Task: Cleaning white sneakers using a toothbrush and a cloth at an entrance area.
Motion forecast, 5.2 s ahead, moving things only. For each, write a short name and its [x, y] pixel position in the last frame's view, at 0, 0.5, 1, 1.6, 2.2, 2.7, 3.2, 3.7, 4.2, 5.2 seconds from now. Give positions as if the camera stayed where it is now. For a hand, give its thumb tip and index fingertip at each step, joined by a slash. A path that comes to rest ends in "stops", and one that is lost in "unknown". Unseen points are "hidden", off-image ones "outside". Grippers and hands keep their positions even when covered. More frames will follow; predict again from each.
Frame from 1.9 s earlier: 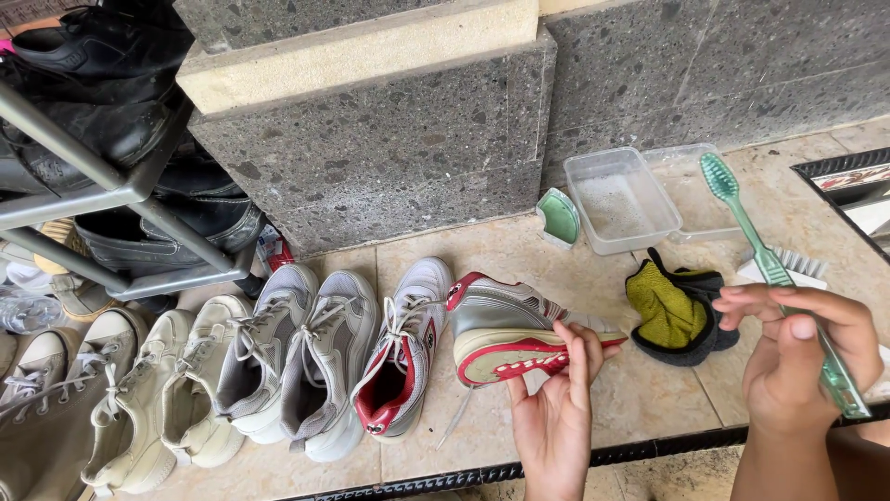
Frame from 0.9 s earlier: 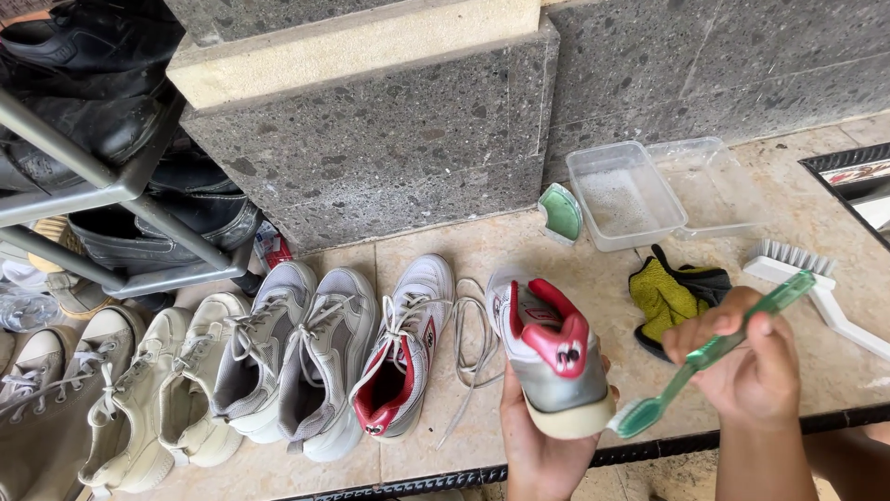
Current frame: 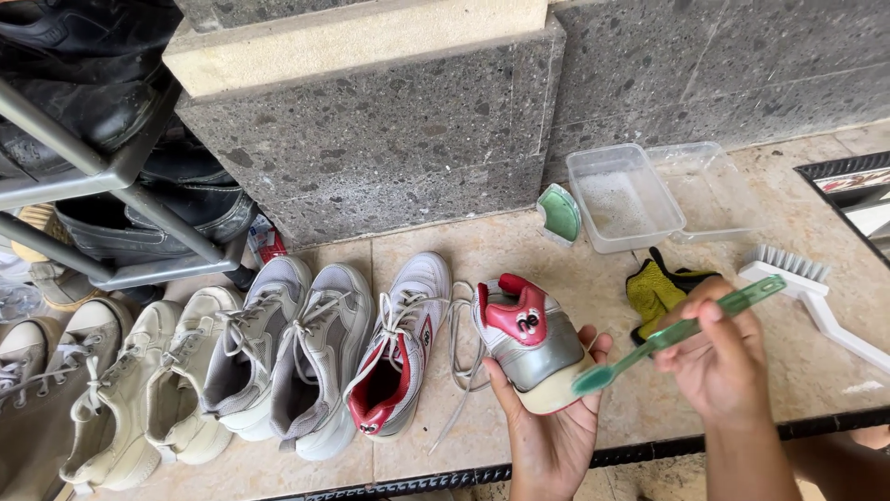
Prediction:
white and red unlaced sneaker: [533, 338] [537, 337] [540, 336] [527, 339] [512, 337] [514, 332] stops
green toothbrush: [677, 333] [669, 336] [673, 351] [610, 356] [603, 355] [594, 339] [597, 346] [588, 334] [591, 337] [599, 325]
left hand: [488, 361]/[565, 325] [494, 360]/[572, 326] [497, 357]/[572, 323] [487, 353]/[543, 336] [474, 355]/[540, 338] [484, 362]/[532, 329] [486, 364]/[548, 319] [474, 362]/[543, 320] [477, 359]/[543, 320] [484, 365]/[556, 330]
right hand: [701, 311]/[689, 326] [696, 315]/[682, 324] [697, 317]/[683, 337] [634, 315]/[620, 339] [625, 317]/[615, 336] [626, 313]/[610, 320] [617, 314]/[609, 320] [615, 312]/[600, 317] [612, 312]/[604, 315] [623, 305]/[612, 312]

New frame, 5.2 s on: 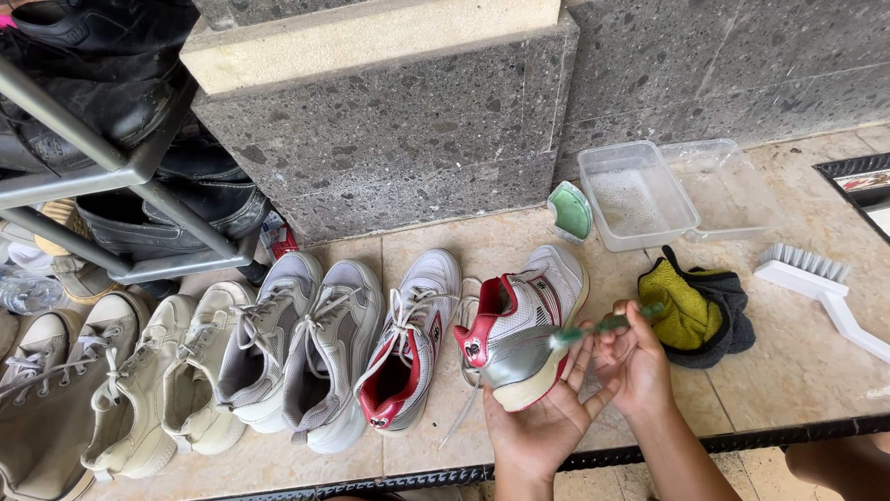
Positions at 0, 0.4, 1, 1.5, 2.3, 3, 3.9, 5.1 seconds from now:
green toothbrush: [606, 324] [608, 322] [614, 322] [613, 324] [608, 336] [617, 321] [623, 325] [627, 313]
left hand: [490, 363]/[563, 328] [487, 375]/[564, 332] [491, 368]/[550, 335] [502, 358]/[556, 326] [512, 355]/[556, 320] [514, 357]/[558, 325] [520, 355]/[562, 321] [521, 353]/[553, 318]
right hand: [631, 305]/[619, 311] [631, 304]/[620, 310] [641, 305]/[629, 312] [636, 305]/[626, 312] [624, 307]/[617, 323] [636, 302]/[629, 309] [645, 302]/[637, 310] [652, 291]/[641, 298]

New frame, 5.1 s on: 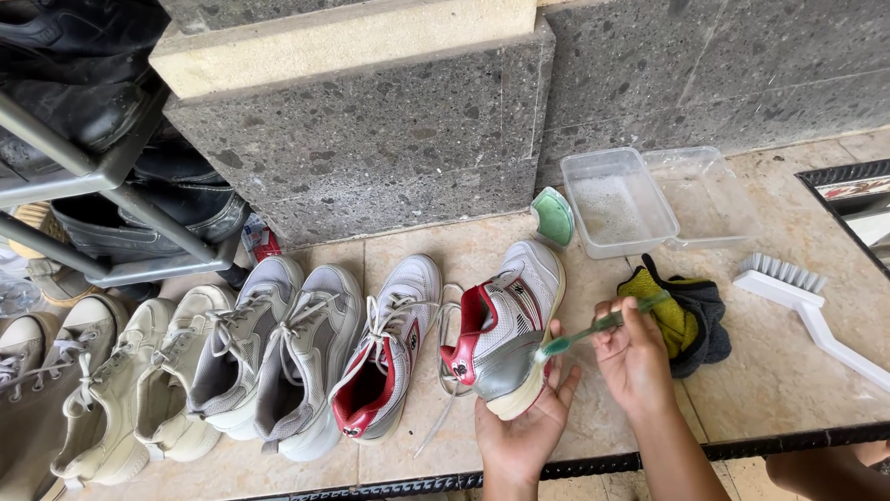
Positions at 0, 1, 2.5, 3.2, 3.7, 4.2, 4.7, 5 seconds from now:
white and red unlaced sneaker: [508, 327] [500, 331] [453, 325] [531, 339] [514, 339] [512, 337] [531, 340] [551, 343]
green toothbrush: [604, 323] [587, 333] [605, 327] [656, 340] [630, 360] [649, 357] [698, 328] [711, 345]
left hand: [497, 362]/[530, 327] [490, 362]/[522, 326] [425, 428]/[451, 359] [446, 406]/[469, 408] [424, 418]/[456, 428] [423, 412]/[451, 429] [436, 402]/[458, 421] [449, 399]/[469, 420]
right hand: [628, 301]/[617, 308] [607, 309]/[599, 319] [616, 312]/[616, 317] [677, 312]/[689, 311] [648, 328]/[654, 331] [669, 332]/[683, 333] [740, 319]/[758, 311] [742, 322]/[757, 326]

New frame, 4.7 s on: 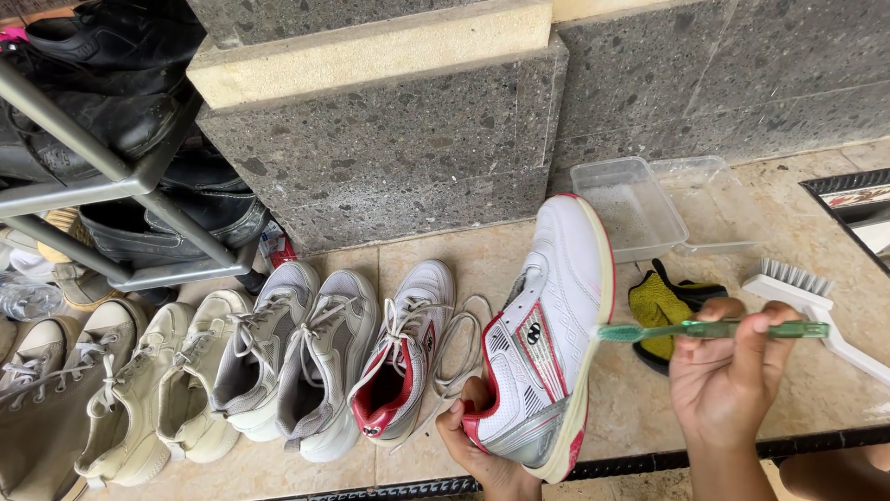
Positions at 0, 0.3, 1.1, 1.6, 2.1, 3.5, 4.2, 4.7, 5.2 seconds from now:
white and red unlaced sneaker: [548, 341] [568, 344] [569, 349] [567, 344] [514, 338] [528, 334] [529, 341] [463, 341] [427, 357]
green toothbrush: [712, 330] [725, 344] [642, 365] [692, 340] [724, 293] [581, 314] stops
yellow and grey cloth: [670, 306] [670, 306] [670, 306] [670, 306] [670, 306] [671, 317] [588, 351] [529, 386] [512, 418]
left hand: [456, 402]/[476, 422] [469, 398]/[488, 420] [473, 375]/[485, 390] [479, 376]/[495, 375] [450, 389]/[463, 379] [452, 392]/[467, 408] [468, 394]/[478, 410] [443, 419]/[465, 389] [417, 453]/[416, 403]
right hand: [755, 320]/[773, 311] [758, 320]/[773, 323] [661, 342]/[667, 341] [724, 322]/[735, 330] [740, 303]/[757, 311] [681, 329]/[680, 299] [600, 358]/[580, 323] [555, 405]/[523, 391] [534, 450]/[505, 447]

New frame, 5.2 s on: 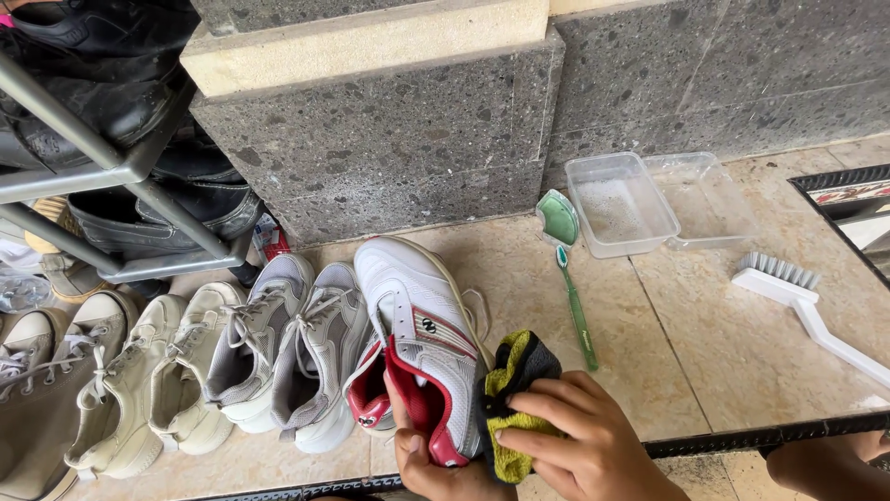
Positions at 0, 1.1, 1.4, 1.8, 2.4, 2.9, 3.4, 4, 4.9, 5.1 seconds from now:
white and red unlaced sneaker: [424, 348] [514, 330] [487, 335] [479, 327] [489, 327] [502, 327] [516, 326] [508, 315] [525, 330] [535, 353]
yellow and grey cloth: [517, 401] [597, 400] [588, 424] [597, 457] [630, 470] [631, 344] [679, 325] stops
left hand: [415, 444]/[414, 393] [443, 391]/[443, 382] [430, 402]/[440, 395] [418, 426]/[456, 416] [459, 426]/[472, 440] [452, 398]/[460, 419] [447, 394]/[469, 406] [513, 392]/[527, 398] [525, 379]/[539, 361] [537, 372]/[510, 385]
right hand: [532, 439]/[502, 437] [602, 372]/[592, 360] [589, 399]/[590, 406] [590, 424]/[566, 429] [627, 446]/[592, 426] [636, 326]/[658, 285] [591, 346]/[606, 325] [589, 341]/[586, 316] [572, 354]/[564, 348] [541, 373]/[542, 336]

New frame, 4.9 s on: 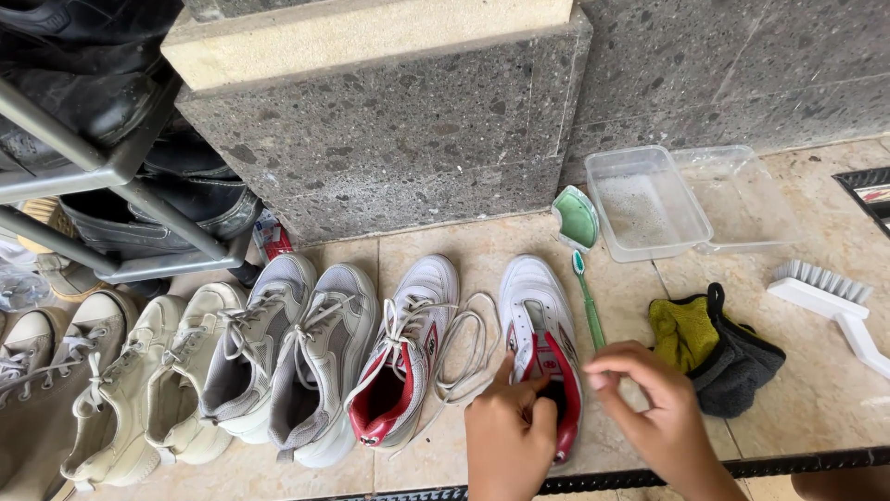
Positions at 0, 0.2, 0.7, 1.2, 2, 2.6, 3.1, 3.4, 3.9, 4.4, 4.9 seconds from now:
white and red unlaced sneaker: [541, 348] [552, 375] [560, 380] [562, 378] [577, 383] [569, 382] [566, 379] [580, 372] [582, 380] [584, 387] [628, 390]
green toothbrush: [591, 309] [591, 309] [591, 309] [591, 309] [591, 309] [590, 311] [589, 314] [598, 331] [601, 308] [676, 308] [686, 319]
left hand: [540, 403]/[555, 382] [553, 396]/[523, 410] [501, 408]/[517, 421] [569, 419]/[552, 385] [592, 427]/[557, 351] [598, 424]/[533, 348] [577, 396]/[511, 347] [583, 371]/[534, 334] [555, 388]/[513, 332] [564, 385]/[522, 335] [641, 399]/[570, 333]
right hand: [593, 380]/[585, 373] [557, 397]/[560, 357] [605, 370]/[602, 350] [637, 354]/[634, 318] [609, 354]/[609, 332] [597, 343]/[605, 343] [598, 347]/[604, 347] [609, 359]/[609, 344] [616, 343]/[625, 323] [706, 322]/[729, 321] [732, 318]/[726, 324]

